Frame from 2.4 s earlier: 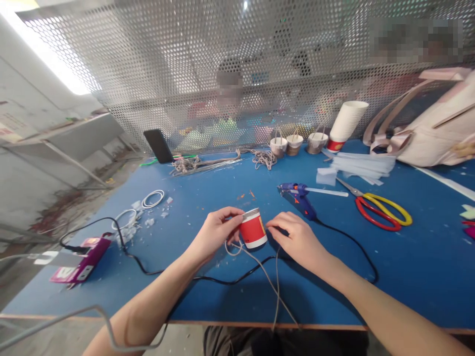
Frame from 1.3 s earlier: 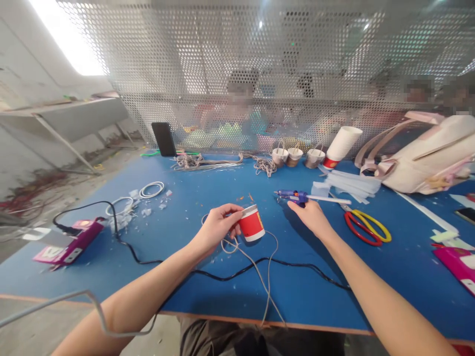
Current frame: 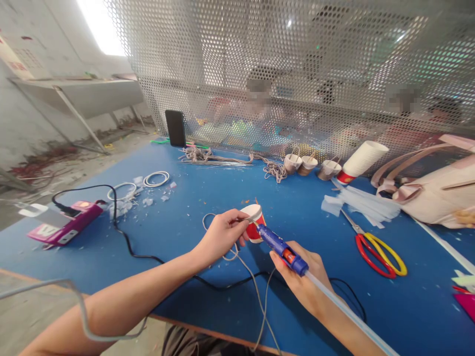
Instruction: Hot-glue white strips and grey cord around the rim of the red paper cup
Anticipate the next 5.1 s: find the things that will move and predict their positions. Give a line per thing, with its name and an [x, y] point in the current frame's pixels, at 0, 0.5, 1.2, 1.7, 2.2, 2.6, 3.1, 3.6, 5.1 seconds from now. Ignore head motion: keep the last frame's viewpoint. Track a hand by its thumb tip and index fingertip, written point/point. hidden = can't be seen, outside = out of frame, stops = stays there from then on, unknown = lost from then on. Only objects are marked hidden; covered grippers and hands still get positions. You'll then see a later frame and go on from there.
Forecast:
red paper cup: [254, 223] [254, 225] [254, 226] [253, 217] [252, 219] [249, 218] [249, 222] [251, 224] [248, 212]
blue hot glue gun: [284, 250] [289, 247] [315, 210] [300, 204] [291, 233] [279, 245] [278, 246] [281, 247] [297, 191]
left hand: [259, 222]/[261, 226] [259, 221]/[261, 226] [257, 218]/[259, 221] [254, 217]/[257, 216] [254, 218]/[258, 218] [255, 219]/[257, 221] [255, 220]/[258, 222] [255, 220]/[259, 223] [250, 211]/[253, 210]
right hand: [284, 252]/[289, 261] [287, 250]/[292, 262] [314, 215]/[309, 219] [304, 211]/[306, 214] [294, 236]/[293, 229] [278, 245]/[282, 249] [280, 245]/[283, 250] [279, 245]/[283, 252] [300, 198]/[301, 203]

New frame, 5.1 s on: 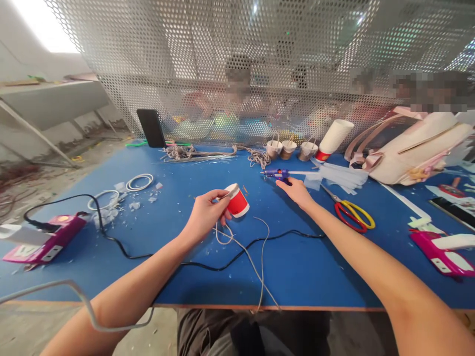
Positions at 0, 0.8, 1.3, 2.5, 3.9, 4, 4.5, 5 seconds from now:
red paper cup: [237, 201] [238, 199] [241, 203] [251, 225] [250, 224] stops
left hand: [239, 200]/[242, 199] [240, 199]/[242, 198] [243, 205]/[246, 204] [255, 218]/[259, 217] [251, 222]/[251, 223] stops
right hand: [285, 182]/[287, 187] [274, 220]/[277, 221] [273, 213]/[274, 214] [264, 216]/[259, 220] [265, 215]/[261, 220] [266, 215]/[261, 220] [267, 217]/[267, 224] [267, 218]/[268, 223]

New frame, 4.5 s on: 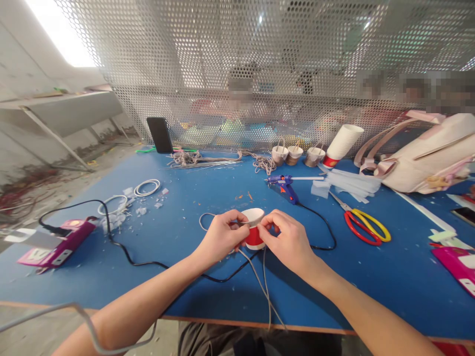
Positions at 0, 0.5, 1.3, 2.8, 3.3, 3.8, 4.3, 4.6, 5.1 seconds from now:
red paper cup: [254, 230] [253, 229] [255, 232] [255, 237] [255, 228] [249, 210] [248, 209] [251, 214] [245, 211]
blue hot glue gun: [284, 184] [284, 184] [284, 184] [284, 184] [284, 184] [284, 184] [284, 184] [283, 185] [296, 200]
grey cord: [265, 270] [264, 270] [265, 272] [268, 274] [265, 270] [258, 261] [254, 262] [256, 266] [252, 261]
left hand: [256, 231]/[256, 230] [256, 231]/[256, 231] [259, 230]/[257, 233] [254, 228]/[261, 232] [259, 219]/[258, 225] [255, 219]/[254, 221] [252, 215]/[248, 217] [253, 217]/[250, 218] [249, 212]/[246, 214]
right hand: [273, 225]/[273, 233] [272, 227]/[274, 232] [272, 226]/[274, 231] [275, 229]/[263, 228] [285, 215]/[278, 215] [264, 242]/[259, 244] [303, 194]/[304, 195] [290, 193]/[289, 189] [291, 200]/[289, 200]

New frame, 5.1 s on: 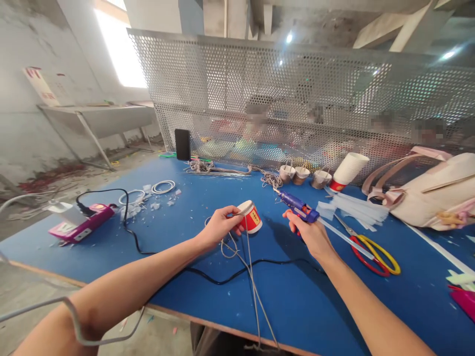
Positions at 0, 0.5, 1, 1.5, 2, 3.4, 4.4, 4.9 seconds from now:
blue hot glue gun: [299, 208] [281, 231] [282, 232] [274, 240] [275, 240] [278, 239] stops
right hand: [296, 213]/[294, 214] [281, 230]/[279, 234] [280, 231]/[281, 238] [277, 239]/[283, 249] [278, 241]/[283, 251] [280, 241]/[282, 249] [280, 238]/[293, 252] [279, 238]/[293, 253]

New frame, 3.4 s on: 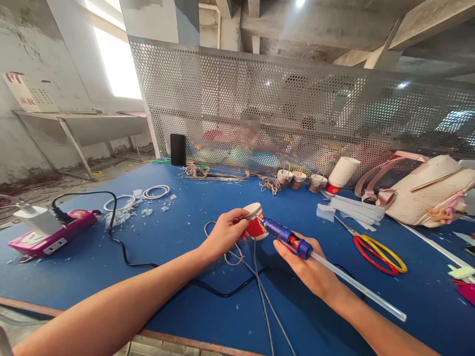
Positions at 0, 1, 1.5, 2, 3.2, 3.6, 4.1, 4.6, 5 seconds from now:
red paper cup: [255, 222] [256, 224] [255, 225] [255, 225] [256, 223] [261, 221] [260, 219] [267, 248] [270, 247]
blue hot glue gun: [289, 238] [293, 234] [291, 235] [288, 239] [291, 215] stops
grey cord: [257, 276] [256, 275] [256, 276] [256, 276] [256, 275] [258, 279] [284, 293] [296, 286] [296, 288]
left hand: [256, 225]/[263, 224] [252, 224]/[263, 223] [252, 224]/[263, 223] [252, 226]/[263, 225] [255, 224]/[263, 223] [261, 225]/[268, 224] [262, 228]/[271, 226] [269, 237]/[277, 239] [275, 241]/[277, 244]
right hand: [287, 244]/[288, 254] [287, 240]/[301, 255] [287, 240]/[302, 256] [286, 243]/[294, 259] [287, 216]/[288, 222] [303, 241]/[308, 246] [270, 242]/[271, 244] [283, 230]/[279, 233] [285, 234]/[284, 240]

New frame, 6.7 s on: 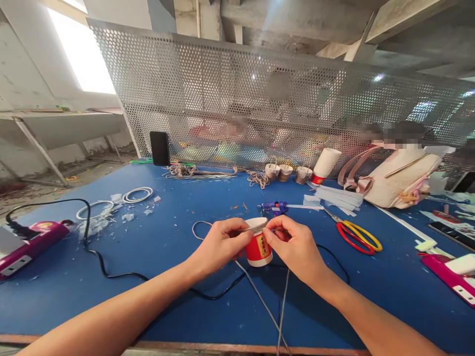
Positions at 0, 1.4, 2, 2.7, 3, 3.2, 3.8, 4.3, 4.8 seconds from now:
red paper cup: [258, 243] [255, 232] [254, 236] [253, 223] [255, 225] [254, 225] [249, 220] stops
blue hot glue gun: [277, 208] [277, 208] [277, 208] [277, 208] [279, 209] [279, 209] [283, 237] [282, 243] [281, 245]
grey cord: [286, 280] [285, 278] [285, 283] [269, 278] [269, 280] stops
left hand: [260, 235]/[258, 246] [254, 235]/[266, 228] [255, 235]/[255, 239] [250, 224]/[253, 223] [255, 227]/[253, 226] stops
right hand: [275, 231]/[276, 237] [270, 234]/[268, 235] [273, 236]/[272, 236] [310, 235]/[312, 248] [288, 222]/[289, 220] [281, 217]/[282, 221] [281, 245]/[287, 252] [279, 248]/[284, 251] [280, 249]/[284, 254]

